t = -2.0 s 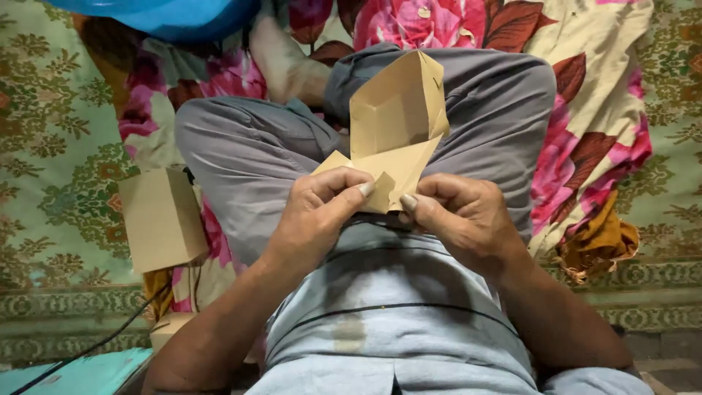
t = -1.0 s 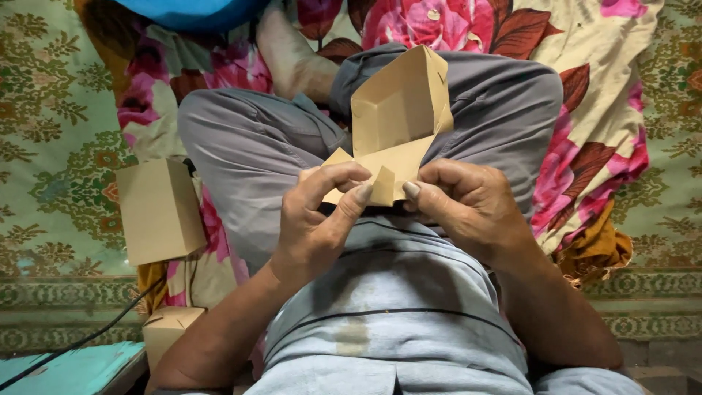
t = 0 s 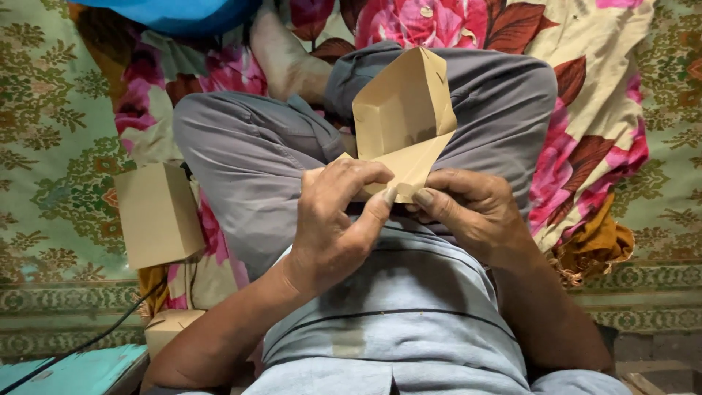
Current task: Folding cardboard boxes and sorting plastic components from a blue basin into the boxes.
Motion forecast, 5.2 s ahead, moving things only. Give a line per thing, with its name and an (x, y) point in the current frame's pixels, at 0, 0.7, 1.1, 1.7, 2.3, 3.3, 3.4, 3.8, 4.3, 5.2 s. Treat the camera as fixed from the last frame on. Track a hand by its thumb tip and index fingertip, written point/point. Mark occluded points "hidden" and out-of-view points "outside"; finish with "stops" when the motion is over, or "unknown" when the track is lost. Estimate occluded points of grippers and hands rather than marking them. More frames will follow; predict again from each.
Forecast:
brown cardboard clamshell box: (399, 129) (403, 138) (407, 150) (407, 152) (401, 152) (393, 153) (393, 152) (391, 151) (392, 152) (379, 148)
left hand: (395, 191)/(395, 179) (395, 188)/(393, 199) (402, 192)/(398, 204) (378, 190)/(382, 158) (382, 202)/(389, 192) (392, 208)/(402, 204) (391, 208)/(402, 203) (394, 215)/(400, 207) (396, 219)/(399, 207) (393, 219)/(392, 211)
right hand: (422, 195)/(413, 196) (413, 210)/(410, 218) (411, 214)/(409, 226) (424, 197)/(417, 219) (420, 204)/(418, 226) (419, 215)/(423, 234) (420, 216)/(427, 235) (420, 217)/(425, 236) (418, 218)/(421, 237) (419, 217)/(417, 236)

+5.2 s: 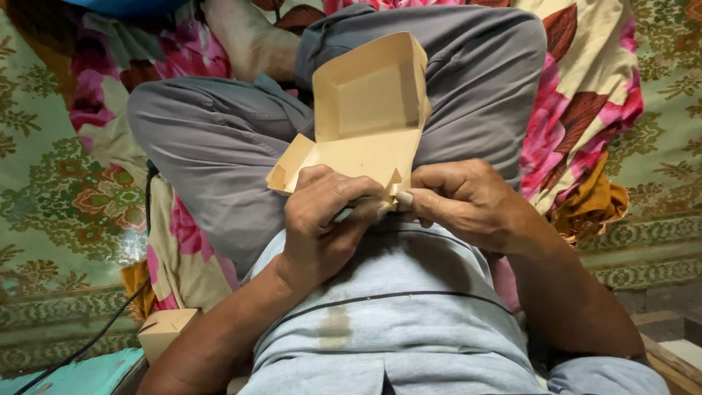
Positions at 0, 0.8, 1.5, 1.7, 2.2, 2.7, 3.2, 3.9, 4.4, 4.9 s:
brown cardboard clamshell box: (364, 126) (366, 135) (358, 136) (356, 134) (356, 134) (354, 134) (351, 136) (352, 140) (359, 136) (352, 135)
left hand: (385, 201)/(383, 193) (369, 212)/(386, 203) (361, 204)/(389, 187) (357, 207)/(387, 183) (363, 213)/(387, 178) (365, 217)/(396, 170) (369, 214)/(393, 159) (361, 213)/(398, 180) (374, 196)/(384, 170) (356, 224)/(341, 197)
right hand: (413, 196)/(412, 217) (414, 207)/(412, 223) (412, 202)/(407, 222) (409, 208)/(406, 225) (400, 209)/(398, 224) (397, 211)/(397, 226) (399, 221)/(379, 202) (390, 226)/(392, 215) (381, 227)/(371, 211) (357, 212)/(354, 207)

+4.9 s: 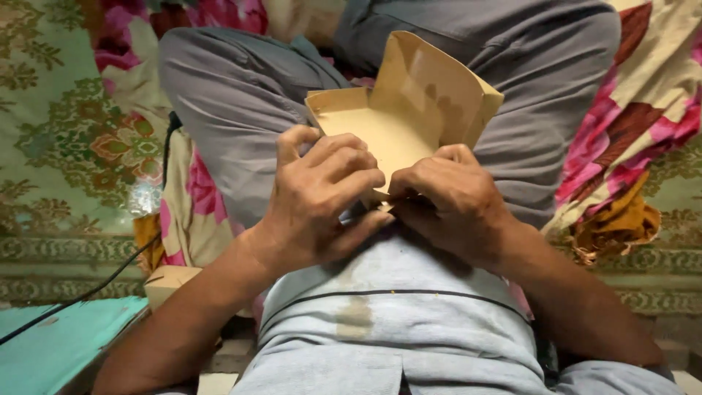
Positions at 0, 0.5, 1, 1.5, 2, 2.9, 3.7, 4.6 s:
brown cardboard clamshell box: (406, 115) (405, 112) (404, 104) (408, 99) (416, 97) (424, 103) (420, 109) (416, 106)
left hand: (396, 211)/(384, 181) (376, 201)/(371, 190) (380, 196)/(375, 184) (375, 192)/(374, 184) (369, 189)/(370, 184) (366, 187)/(371, 181) (354, 198)/(370, 178) (365, 195)/(360, 193)
right hand: (393, 199)/(393, 193) (397, 208)/(391, 197) (381, 190)/(372, 183) (386, 191)/(375, 186) (370, 181)/(369, 176) (386, 193)/(378, 196) (380, 188)/(382, 199) (367, 190)/(379, 199)

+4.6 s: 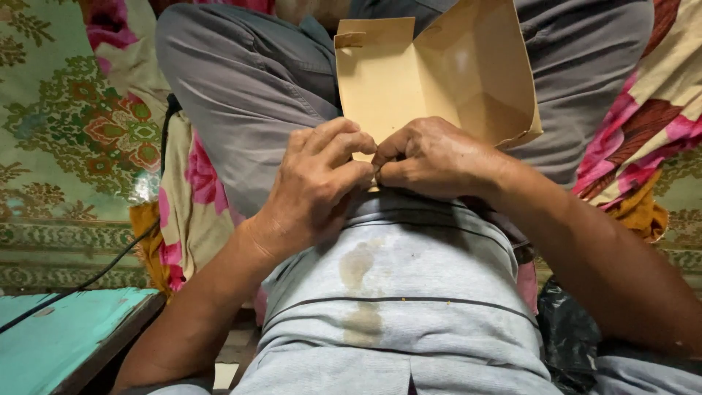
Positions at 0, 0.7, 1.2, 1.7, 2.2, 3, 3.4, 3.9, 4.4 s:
brown cardboard clamshell box: (432, 83) (427, 83) (429, 78) (424, 72) (421, 62) (386, 93) (382, 88) (413, 78) (514, 45)
left hand: (373, 181)/(368, 180) (362, 175)/(365, 165) (359, 176)/(355, 123) (349, 165)/(345, 130) (359, 154)/(335, 107) (322, 126)/(276, 75) (358, 119)/(323, 40) (436, 159)/(391, 89) (473, 96)/(480, 65)
right hand: (375, 175)/(387, 184) (391, 177)/(383, 167) (376, 166)/(380, 160) (386, 152)/(396, 159) (352, 146)/(360, 148) (386, 89)/(371, 103) (391, 71)/(359, 65) (442, 83)/(421, 59) (458, 75)/(445, 79)

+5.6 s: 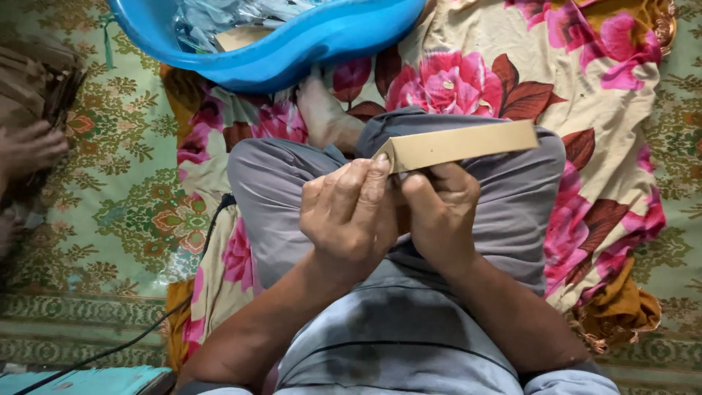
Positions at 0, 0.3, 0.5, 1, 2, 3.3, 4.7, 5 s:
brown cardboard clamshell box: (428, 154) (425, 159) (429, 159) (405, 162) (390, 179) (391, 175) (382, 173) (379, 175)
left hand: (388, 170)/(390, 154) (387, 169)/(395, 158) (391, 172)/(400, 158) (397, 170)/(393, 149) (384, 167)/(380, 143) (383, 185)/(370, 150) (373, 202)/(352, 168) (372, 197)/(349, 164)
right hand: (399, 171)/(401, 193) (402, 174)/(398, 195) (410, 175)/(402, 188) (401, 176)/(393, 164) (395, 176)/(385, 175) (380, 183)/(372, 188) (384, 175)/(380, 175) (374, 180)/(374, 165)

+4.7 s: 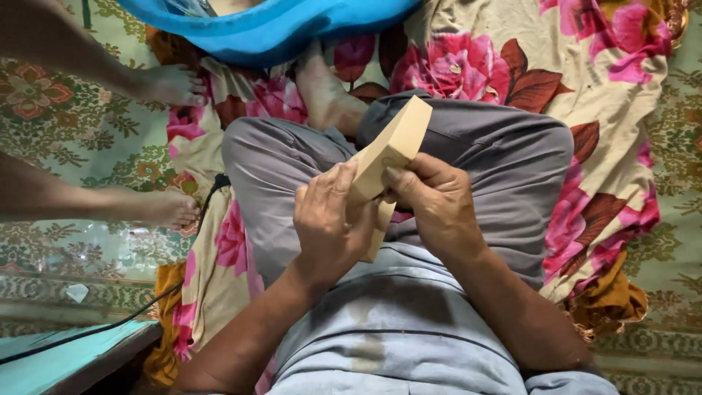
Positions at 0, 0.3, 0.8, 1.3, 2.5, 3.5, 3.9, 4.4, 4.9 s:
brown cardboard clamshell box: (386, 165) (384, 166) (387, 164) (398, 153) (139, 148) (132, 169) stops
clear plastic water cup with blue lid: hidden hidden hidden hidden hidden hidden outside (410, 115) (368, 144)
left hand: (377, 195)/(358, 159) (376, 190)/(355, 154) (380, 188)/(363, 153) (370, 188)/(359, 151) (103, 184)/(78, 197) (401, 166)/(394, 182) (396, 165)/(395, 180) (393, 159)/(402, 102) (384, 162)/(371, 120)
right hand: (391, 168)/(385, 166) (380, 172)/(380, 156) (390, 161)/(391, 154) (380, 181)/(380, 172) (420, 179)/(418, 172) outside outside (440, 111)/(432, 111) (416, 130)/(397, 128)

